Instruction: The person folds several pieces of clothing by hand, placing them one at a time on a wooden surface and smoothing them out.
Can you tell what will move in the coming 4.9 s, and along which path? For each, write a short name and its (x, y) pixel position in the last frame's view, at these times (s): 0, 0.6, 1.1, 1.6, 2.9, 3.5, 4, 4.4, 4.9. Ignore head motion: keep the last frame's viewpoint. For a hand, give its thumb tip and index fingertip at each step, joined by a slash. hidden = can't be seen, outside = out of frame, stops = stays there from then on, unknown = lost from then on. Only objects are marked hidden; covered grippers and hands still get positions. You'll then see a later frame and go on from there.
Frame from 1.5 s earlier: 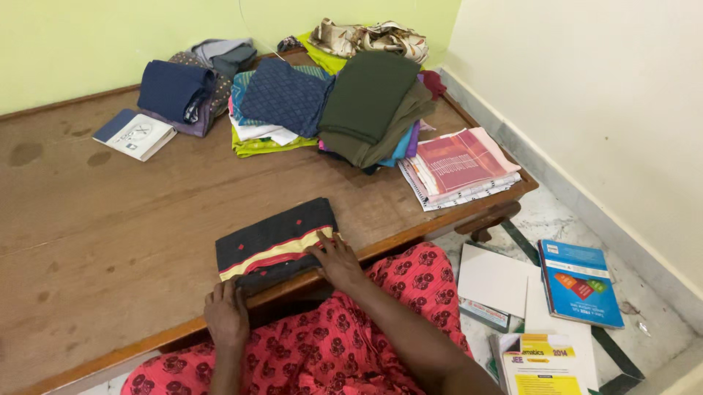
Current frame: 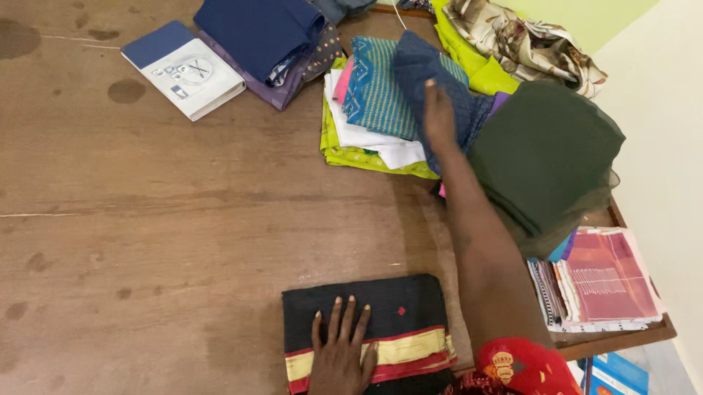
black folded cloth with gold and red stripe: (368, 338) (368, 338) (368, 338) (368, 338) (543, 344) (570, 11) (444, 127) stops
blue diamond-patterned folded cloth: (437, 99) (393, 85) (394, 97) (433, 170) stops
left hand: (375, 343)/(363, 307) (376, 343)/(364, 306) (371, 342)/(361, 305) (373, 346)/(367, 304) (318, 336)/(286, 312) (320, 349)/(289, 320) (324, 348)/(297, 318) (319, 350)/(288, 321) (322, 344)/(293, 313)
right hand: (430, 81)/(428, 87) (348, 109)/(348, 83) (402, 115)/(417, 92) (366, 380)/(370, 335) (623, 347)/(578, 306) (535, 108)/(546, 56) (416, 203)/(412, 181) (492, 289)/(492, 270) (539, 325)/(562, 293)

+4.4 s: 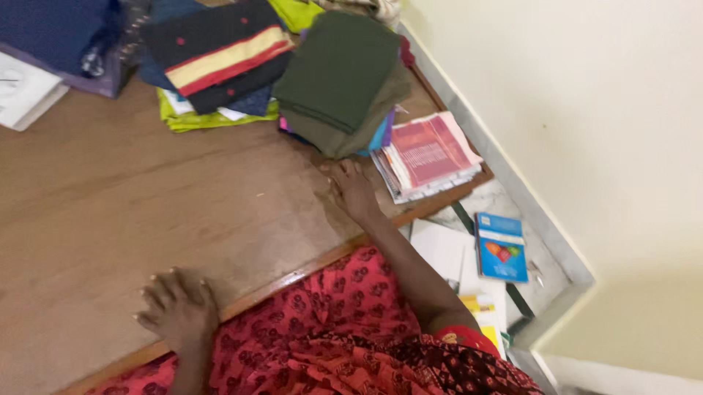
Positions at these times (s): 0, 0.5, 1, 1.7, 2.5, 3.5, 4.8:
dark pink cloth with white and orange print: (425, 150) (425, 150) (427, 153) (425, 148) (320, 175) (241, 225) (228, 207)
left hand: (204, 282)/(168, 269) (203, 276)/(170, 261) (200, 277)/(165, 263) (196, 277)/(162, 263) (201, 275)/(167, 261) (214, 275)/(199, 252) (205, 231)/(161, 213)
right hand: (331, 183)/(324, 168) (410, 207)/(418, 175) (407, 197)/(408, 174) (411, 170)/(415, 162) (336, 145)/(345, 140) (238, 243)/(236, 218) (251, 196)/(271, 157)

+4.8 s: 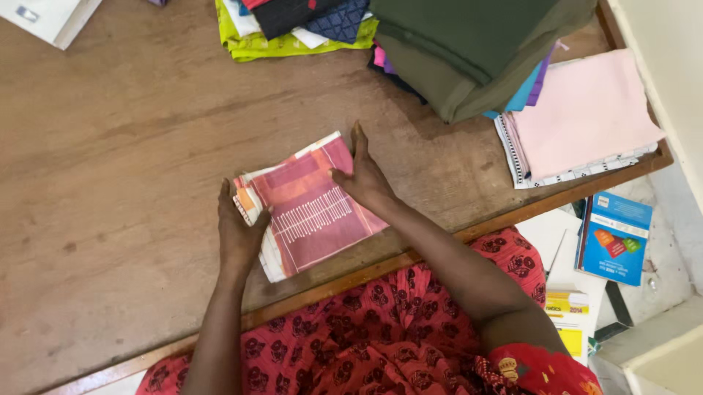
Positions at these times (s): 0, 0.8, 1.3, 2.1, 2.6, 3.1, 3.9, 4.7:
dark pink cloth with white and orange print: (310, 206) (294, 201) (287, 211) (282, 204) (280, 200) (280, 200) (294, 169) (297, 166)
left hand: (271, 209)/(221, 179) (237, 206)/(225, 194) (258, 263)/(266, 254) (303, 218)/(275, 180) (285, 205)/(250, 170) (290, 212)/(239, 173) (242, 198)/(188, 172) (306, 220)/(282, 179)
right hand: (330, 172)/(362, 120) (349, 169)/(350, 152) (366, 216)/(353, 223) (297, 203)/(292, 166) (303, 197)/(311, 150) (327, 158)/(340, 123) (348, 213)/(375, 218) (307, 198)/(302, 161)

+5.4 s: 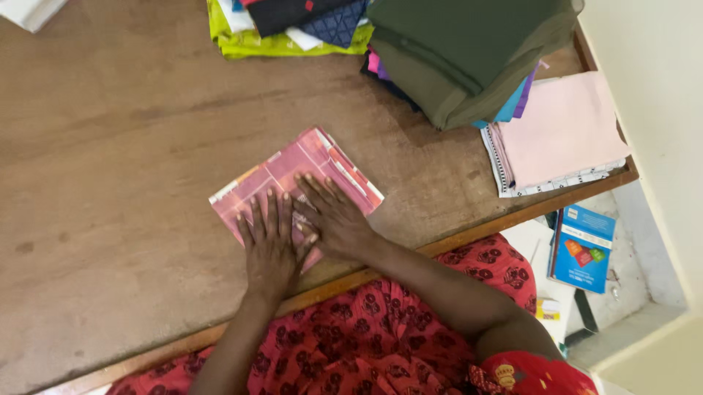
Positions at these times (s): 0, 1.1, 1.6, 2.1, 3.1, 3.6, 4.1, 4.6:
dark pink cloth with white and orange print: (297, 201) (299, 216) (299, 216) (303, 203) (288, 187) stops
left hand: (315, 237)/(284, 195) (274, 232)/(230, 189) (281, 217)/(251, 178) (251, 223)/(221, 183) (258, 246)/(263, 236) (271, 220)/(277, 202) (320, 242)/(314, 217) (328, 248)/(316, 214)
right hand: (300, 227)/(289, 192) (318, 199)/(332, 154) (312, 185)/(320, 143) (332, 171)/(351, 128) (370, 218)/(357, 217) (361, 185)/(358, 196) (345, 184)/(365, 178) (340, 175)/(350, 151)

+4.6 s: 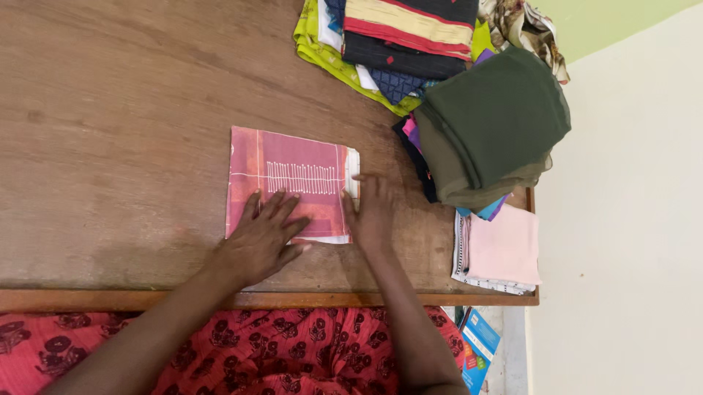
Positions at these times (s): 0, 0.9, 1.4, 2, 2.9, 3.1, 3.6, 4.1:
dark pink cloth with white and orange print: (292, 185) (298, 186) (298, 196) (283, 184) (271, 196) (277, 193) (284, 180) (280, 183)
left hand: (304, 251)/(301, 218) (286, 240)/(297, 198) (285, 213)/(290, 182) (290, 225)/(281, 179) (287, 211)/(268, 159) (295, 237)/(281, 192) (256, 199)/(242, 151) (236, 194)/(197, 172)
right hand: (340, 194)/(356, 179) (313, 199)/(337, 172) (324, 216)/(326, 201) (294, 205)/(312, 169) (287, 217)/(290, 188) (295, 210)/(299, 175) (284, 216)/(312, 180) (290, 219)/(313, 190)

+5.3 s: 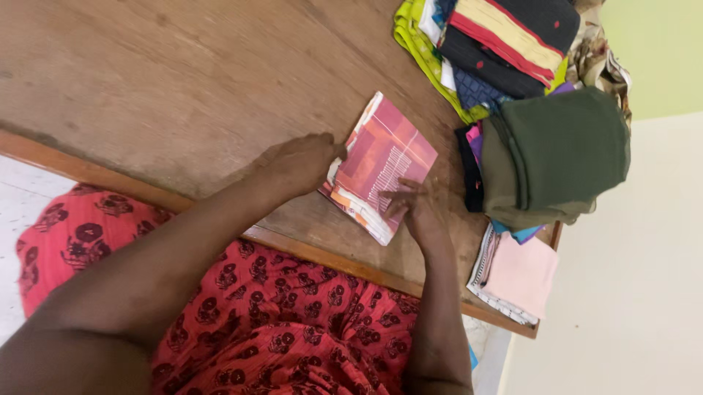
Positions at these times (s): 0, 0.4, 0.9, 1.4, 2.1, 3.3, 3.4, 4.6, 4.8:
dark pink cloth with white and orange print: (379, 168) (384, 162) (383, 169) (414, 168) (399, 115) (342, 138) stops
left hand: (325, 168)/(342, 155) (330, 172)/(335, 152) (348, 161)/(341, 142) (349, 186)/(341, 170) (323, 97)/(353, 71) (342, 172)/(347, 133) (328, 152)/(326, 109) (299, 126)/(272, 76) (330, 159)/(326, 116)
right hand: (409, 207)/(381, 195) (330, 206)/(349, 179) (420, 170)/(411, 168) (476, 174)/(465, 168) (478, 184)/(489, 169) (377, 171)/(403, 153) (392, 173)/(419, 159) (393, 169)/(422, 160) (350, 171)/(366, 145)

